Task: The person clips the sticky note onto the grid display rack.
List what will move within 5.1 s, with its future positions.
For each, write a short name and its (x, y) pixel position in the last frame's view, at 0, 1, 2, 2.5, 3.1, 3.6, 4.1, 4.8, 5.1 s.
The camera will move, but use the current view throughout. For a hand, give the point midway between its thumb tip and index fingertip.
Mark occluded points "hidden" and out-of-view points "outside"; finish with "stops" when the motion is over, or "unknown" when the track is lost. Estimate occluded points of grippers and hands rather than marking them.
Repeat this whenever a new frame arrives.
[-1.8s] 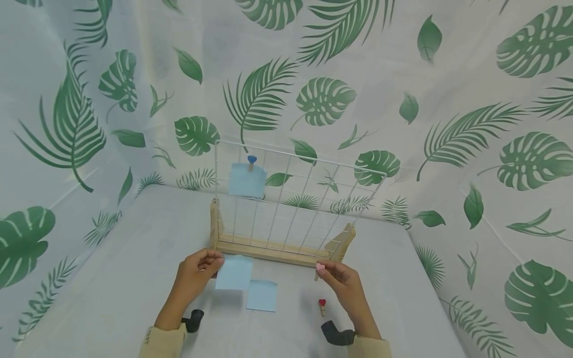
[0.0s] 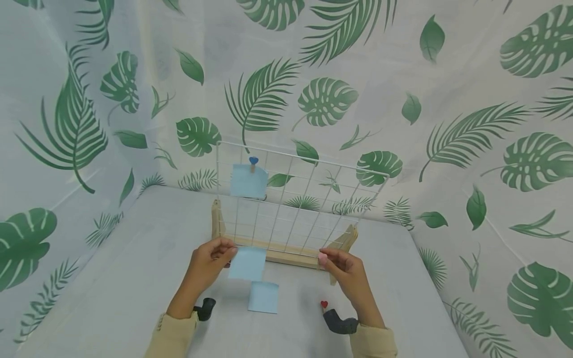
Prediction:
light blue sticky note: (247, 264) (256, 256) (265, 252) (267, 249) (268, 242) (271, 235) (272, 230) (278, 224) (279, 222)
pink heart clothespin: (321, 261) (320, 254) (320, 248) (320, 244) (319, 241) (319, 238) (318, 234) (316, 228) (315, 225)
left hand: (247, 247) (256, 240) (264, 235) (266, 231) (267, 225) (269, 219) (272, 213) (275, 207) (277, 204)
right hand: (329, 255) (328, 249) (329, 245) (330, 241) (330, 238) (330, 235) (329, 230) (327, 225) (327, 222)

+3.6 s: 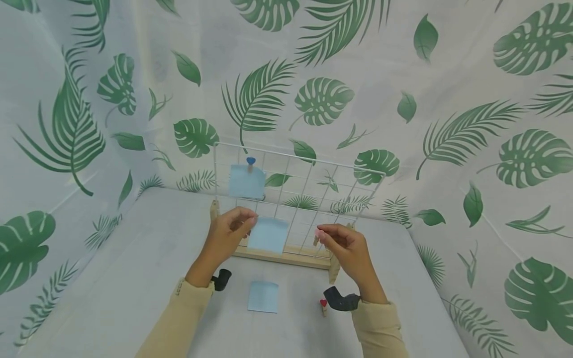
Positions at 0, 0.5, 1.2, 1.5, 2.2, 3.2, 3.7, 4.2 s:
light blue sticky note: (269, 235) (270, 230) (275, 223) (277, 221) (280, 218) (284, 209) (285, 206) (287, 203)
pink heart clothespin: (317, 237) (316, 233) (313, 227) (313, 224) (311, 218) (312, 211) (313, 207) (316, 203)
left hand: (267, 218) (269, 212) (273, 207) (274, 204) (278, 202) (280, 195) (283, 192) (285, 189)
right hand: (328, 234) (327, 229) (325, 224) (324, 221) (323, 215) (323, 206) (324, 203) (327, 198)

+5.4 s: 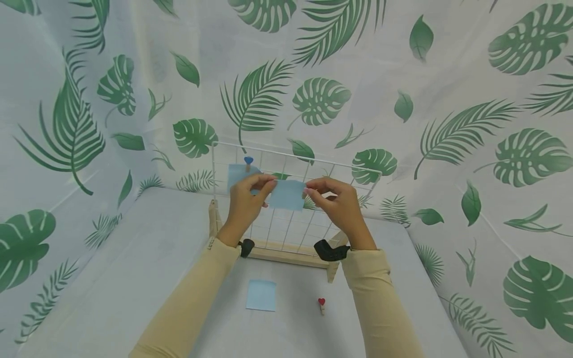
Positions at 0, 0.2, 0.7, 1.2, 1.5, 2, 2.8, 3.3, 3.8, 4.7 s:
pink heart clothespin: (305, 193) (305, 190) (303, 185) (304, 174) (300, 172) stops
left hand: (286, 181) (287, 180) (287, 177) (288, 176) (289, 175) (289, 175) (286, 177) (284, 180) (280, 184) (279, 198)
right hand: (316, 189) (316, 187) (315, 181) (316, 171) (310, 168) (304, 169) (316, 172) (317, 180) (317, 188) (319, 197)

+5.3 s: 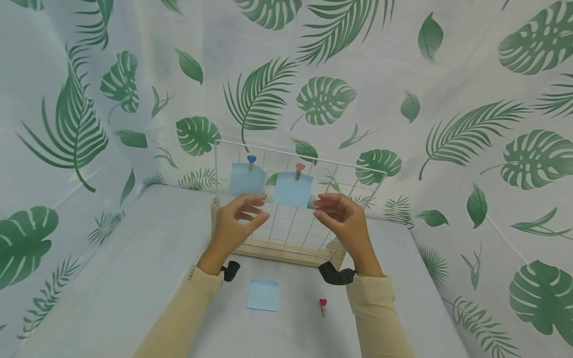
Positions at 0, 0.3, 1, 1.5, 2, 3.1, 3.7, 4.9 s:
left hand: (276, 207) (274, 210) (270, 219) (267, 226) (265, 232) (263, 250) (263, 257) (265, 266)
right hand: (326, 206) (328, 211) (333, 222) (336, 229) (336, 237) (340, 251) (339, 261) (336, 274)

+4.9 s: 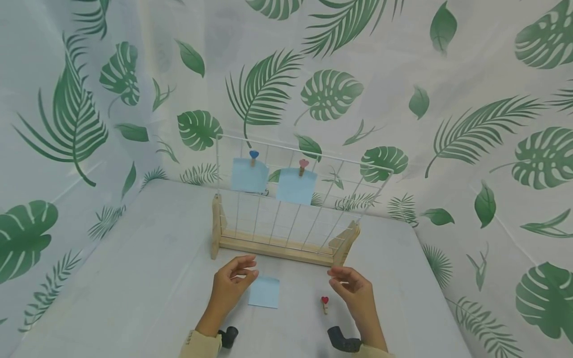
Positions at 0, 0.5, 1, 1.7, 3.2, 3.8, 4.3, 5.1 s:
red heart clothespin: (325, 304) (325, 304) (325, 304) (325, 304) (324, 303) (326, 304) (329, 306) (337, 293)
left hand: (267, 264) (266, 267) (265, 269) (266, 272) (264, 279) stops
right hand: (339, 273) (337, 278) (339, 283) (337, 288) (332, 296) (335, 299) (337, 302) (344, 290)

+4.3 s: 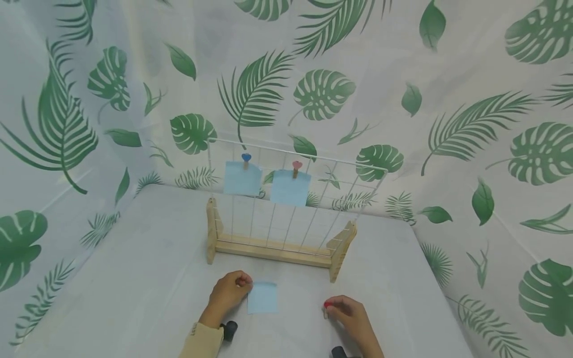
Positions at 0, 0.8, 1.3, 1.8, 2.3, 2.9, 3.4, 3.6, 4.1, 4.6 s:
light blue sticky note: (262, 297) (263, 297) (268, 292) (272, 290) (274, 285) (276, 282) (280, 279) (282, 276) (283, 272) (286, 270)
red heart clothespin: (327, 308) (334, 294) (336, 285) (340, 281) (341, 278) (342, 275) (344, 269) (344, 267) (345, 263) (345, 260)
left hand: (260, 284) (261, 282) (267, 277) (271, 274) (272, 271) (275, 268) (278, 263) (279, 261) (281, 256) (285, 253)
right hand: (335, 304) (342, 291) (344, 282) (348, 278) (349, 275) (351, 271) (352, 266) (353, 264) (354, 260) (355, 256)

